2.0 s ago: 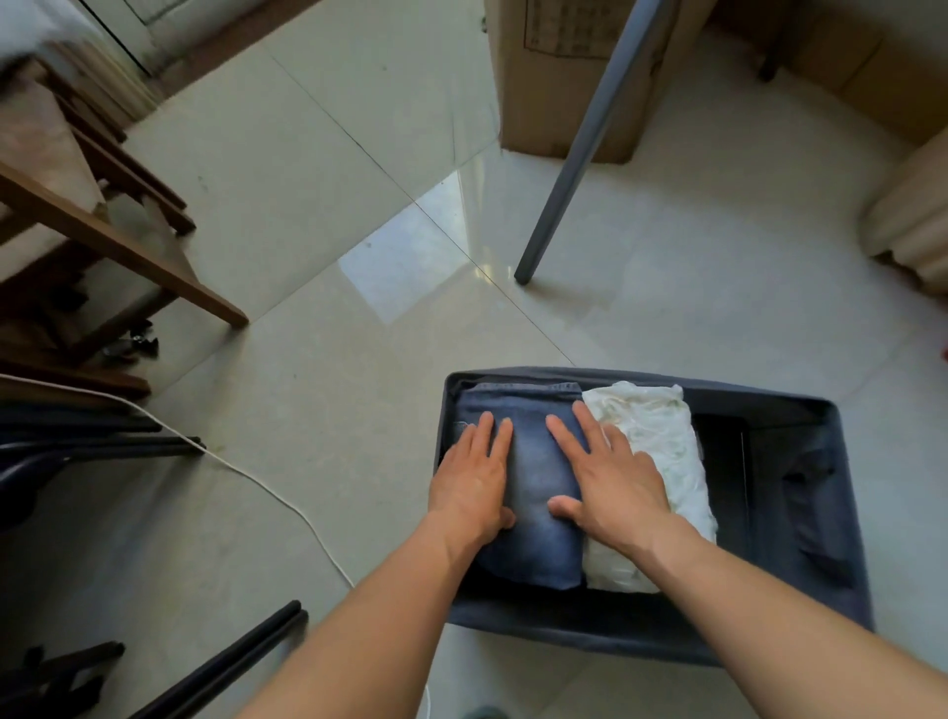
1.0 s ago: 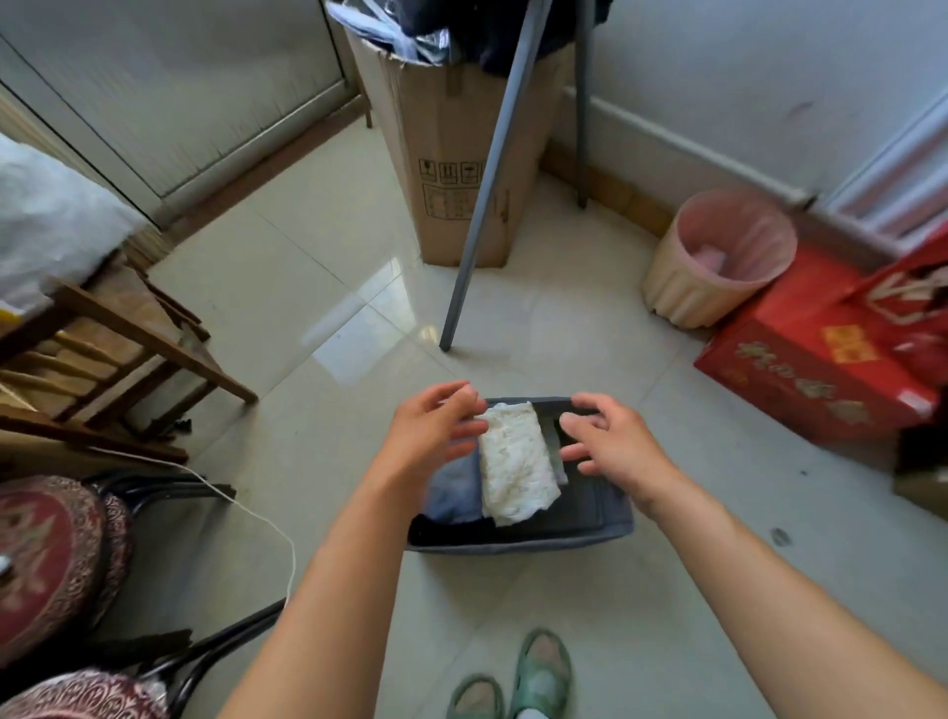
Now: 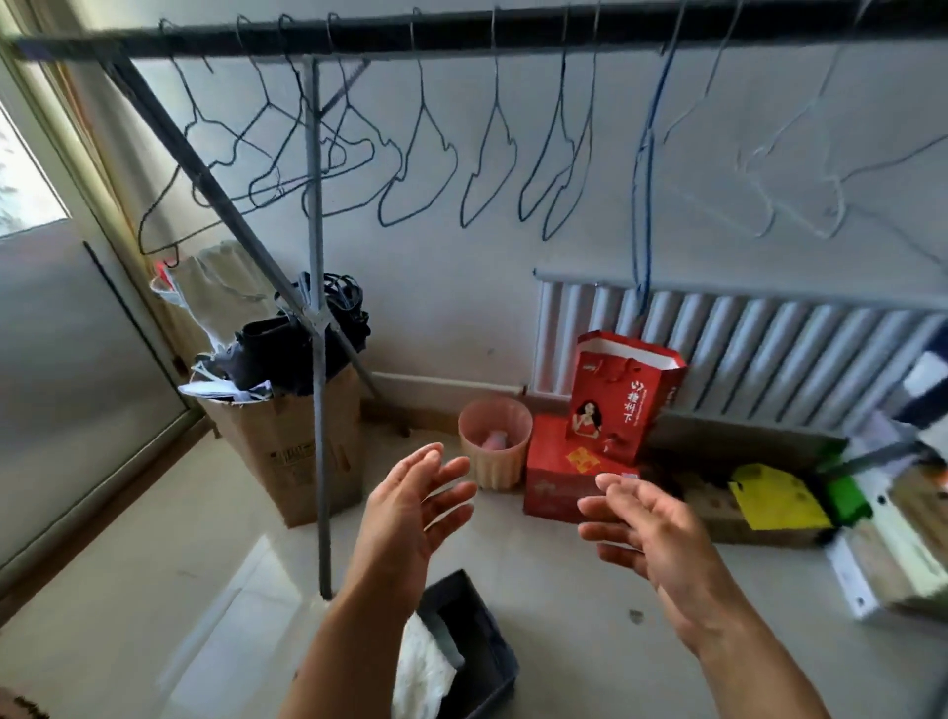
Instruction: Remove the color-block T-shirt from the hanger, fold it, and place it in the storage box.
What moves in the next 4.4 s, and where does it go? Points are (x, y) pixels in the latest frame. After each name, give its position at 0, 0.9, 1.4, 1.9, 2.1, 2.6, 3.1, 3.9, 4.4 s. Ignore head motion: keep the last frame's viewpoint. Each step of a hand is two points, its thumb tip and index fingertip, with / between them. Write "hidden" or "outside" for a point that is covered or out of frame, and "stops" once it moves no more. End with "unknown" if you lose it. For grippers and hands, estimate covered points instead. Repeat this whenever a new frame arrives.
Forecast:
left hand: (438, 454)/(447, 445) outside outside outside outside outside outside outside outside
right hand: (609, 484)/(596, 481) outside outside outside outside outside outside outside outside

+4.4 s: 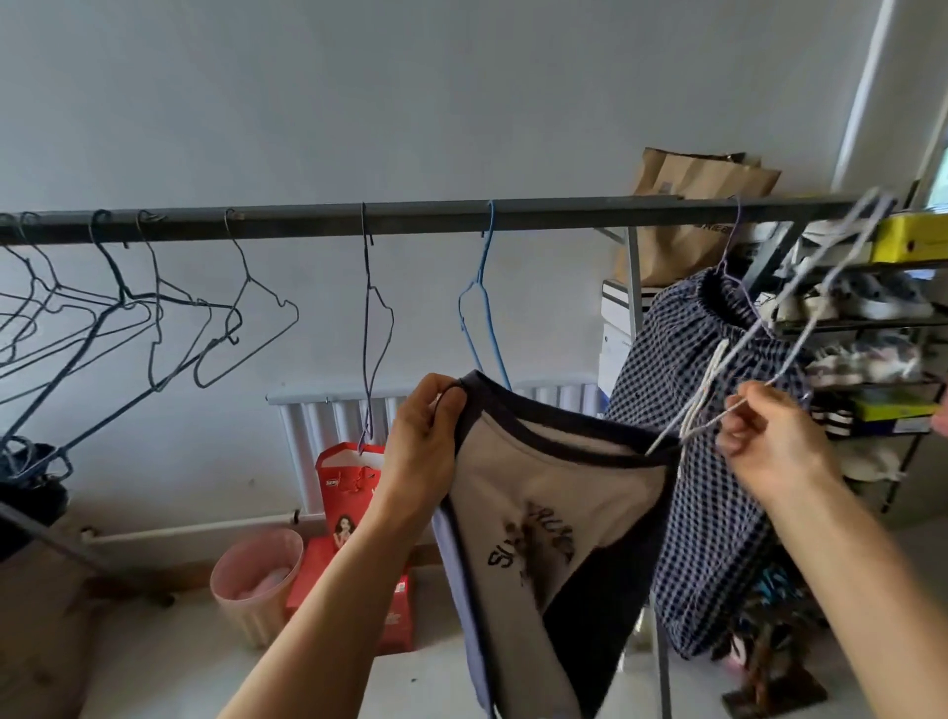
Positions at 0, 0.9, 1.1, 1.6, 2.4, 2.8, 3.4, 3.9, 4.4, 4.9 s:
navy and white color-block T-shirt: (545, 549) (430, 519) (416, 503) (415, 533) (218, 656) (94, 710) outside outside outside outside
white wire hanger: (770, 348) (600, 266) (570, 256) (562, 282) (513, 293) stops
left hand: (454, 388)/(467, 404) (441, 395)/(450, 409) (413, 387)/(425, 402) (387, 388)/(400, 397) (193, 410)/(204, 425) outside outside outside outside/(2, 582) (31, 513)/(64, 492)
right hand: (746, 391)/(746, 388) (596, 267)/(596, 282) (574, 255)/(576, 250) (561, 278)/(569, 285) (290, 538)/(262, 538) (284, 529)/(269, 552) (179, 507)/(186, 521) (23, 536)/(39, 545) outside (31, 500)/outside

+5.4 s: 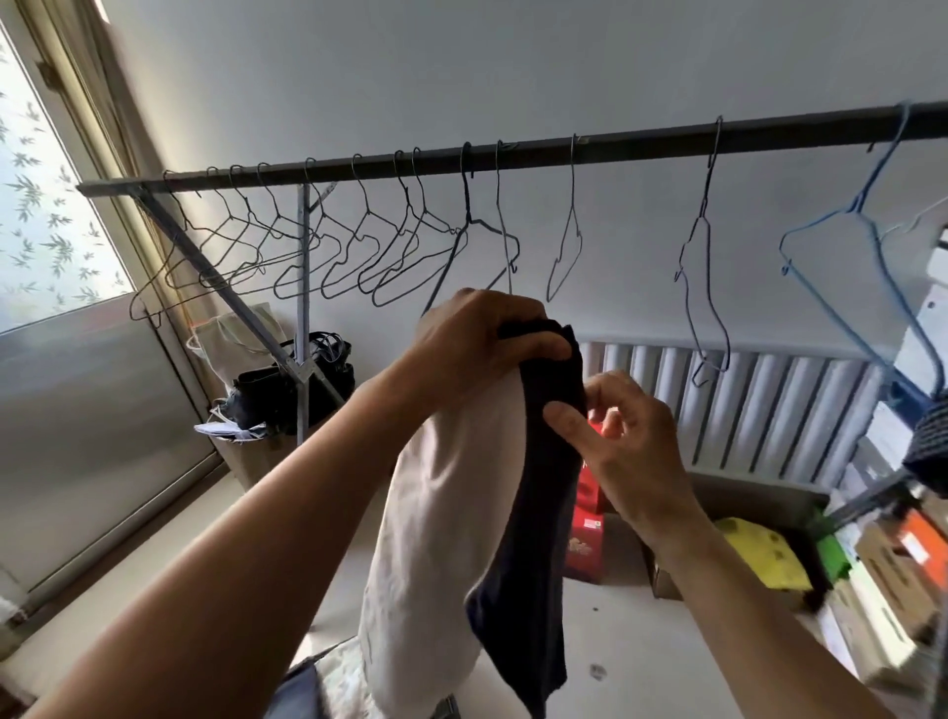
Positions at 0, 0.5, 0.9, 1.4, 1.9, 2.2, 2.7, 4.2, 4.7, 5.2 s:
navy and white color-block T-shirt: (474, 526) (497, 494) (488, 490) (476, 521) (491, 494) (504, 475) (404, 512) (422, 487) (467, 470) (433, 475)
left hand: (568, 335)/(539, 344) (535, 316)/(512, 322) (522, 313)/(504, 316) (536, 344)/(516, 346) (465, 315)/(428, 318) (461, 292)/(431, 299) (461, 298)/(448, 294) (444, 297)/(413, 302) (419, 299)/(405, 310) (474, 242)/(455, 279)
right hand: (549, 404)/(558, 409) (478, 473)/(491, 492) (528, 450)/(520, 436) (492, 423)/(503, 383) (579, 436)/(559, 452) (596, 404)/(590, 416) (452, 518)/(419, 532) (478, 486)/(475, 480) (580, 399)/(568, 400) (508, 408)/(511, 392)

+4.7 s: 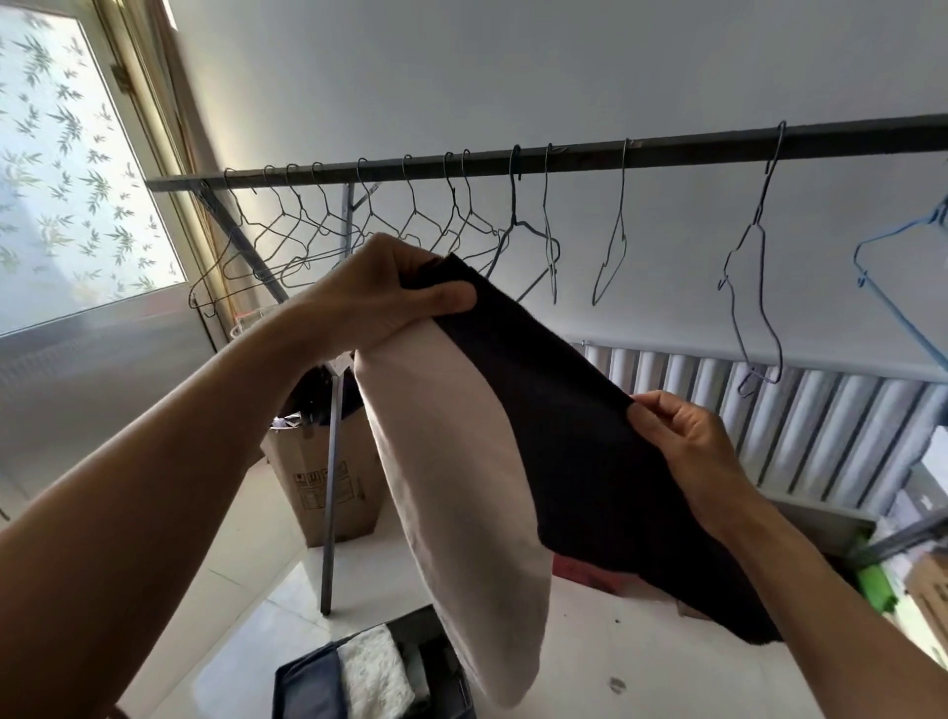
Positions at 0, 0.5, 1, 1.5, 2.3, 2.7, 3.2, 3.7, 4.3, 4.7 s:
navy and white color-block T-shirt: (511, 467) (478, 470) (471, 481) (520, 501) (495, 550) (498, 528) (495, 530) (498, 521) (489, 522) (489, 509)
left hand: (477, 296)/(459, 307) (537, 243)/(512, 278) (505, 253)/(495, 275) (508, 457)/(500, 435) (453, 429)/(468, 418) (461, 427)/(469, 422) (460, 427)/(464, 443) (404, 396)/(442, 422) (459, 478)/(395, 389) (427, 476)/(424, 401)
right hand: (626, 404)/(613, 404) (551, 409)/(554, 393) (502, 439)/(494, 430) (539, 417)/(523, 418) (545, 420)/(543, 404) (546, 333)/(537, 354) (564, 441)/(525, 427) (559, 394)/(535, 399) (535, 423)/(518, 415) (529, 425)/(509, 425)

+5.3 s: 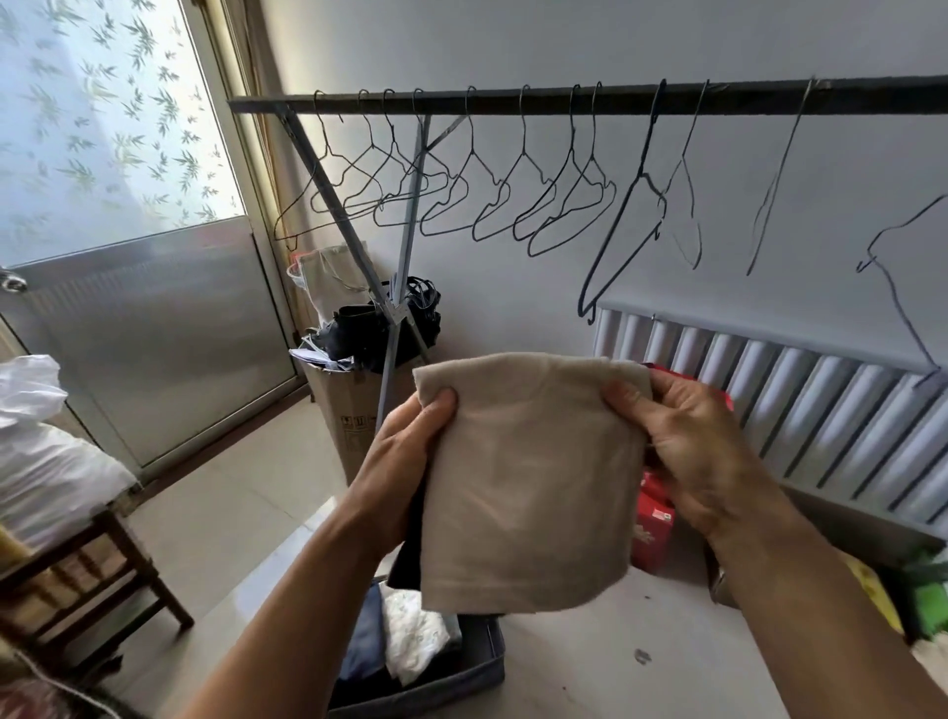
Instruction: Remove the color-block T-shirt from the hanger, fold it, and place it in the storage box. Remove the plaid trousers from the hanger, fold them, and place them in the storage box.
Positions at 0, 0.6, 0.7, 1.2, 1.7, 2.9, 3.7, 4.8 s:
navy and white color-block T-shirt: (529, 482) (413, 501) (399, 505) (401, 465) (383, 508) (398, 603) (386, 563) hidden
left hand: (454, 393)/(481, 391) (357, 440)/(383, 442) (344, 441)/(371, 450) (393, 467)/(376, 463) (336, 498)/(346, 513) (374, 624)/(377, 597) (375, 565)/(377, 566) (512, 425)/(519, 423)
right hand: (606, 383)/(592, 378) (469, 456)/(447, 461) (421, 490)/(433, 479) (418, 451)/(427, 443) (419, 482)/(418, 489) (422, 607)/(414, 594) (416, 555)/(409, 551) (713, 514)/(701, 494)

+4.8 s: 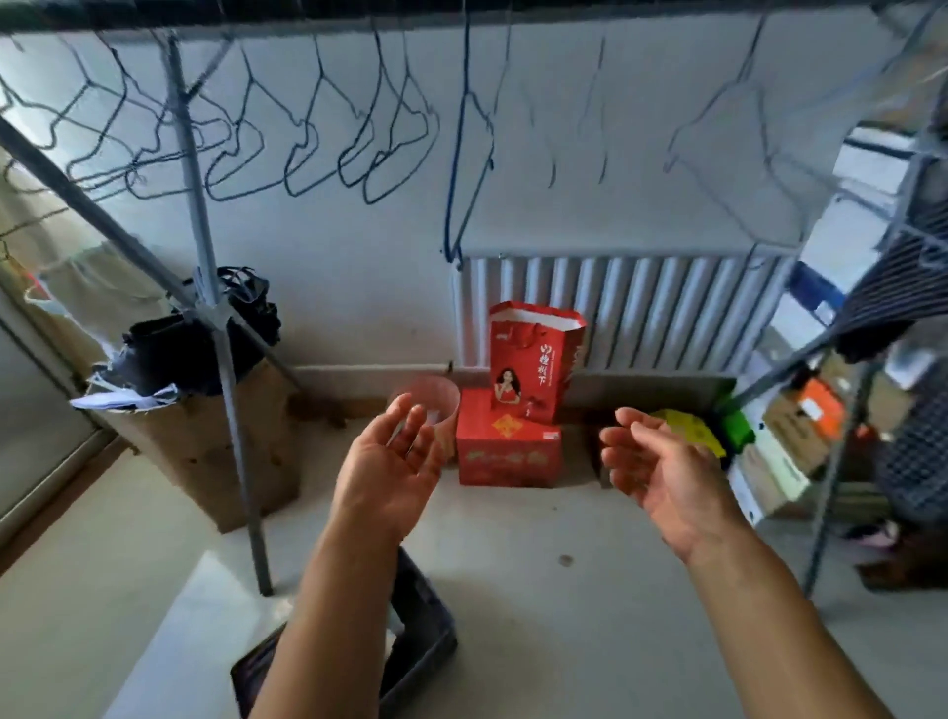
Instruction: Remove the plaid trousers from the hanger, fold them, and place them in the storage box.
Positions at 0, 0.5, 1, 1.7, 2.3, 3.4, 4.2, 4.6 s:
plaid trousers: (907, 334) (907, 334) outside outside outside outside outside (878, 462)
left hand: (409, 405)/(417, 400) (861, 360)/(880, 359) outside outside outside outside outside (855, 263)/(820, 206)
right hand: (629, 426)/(615, 412) outside outside outside outside outside outside (866, 214)/(823, 244)

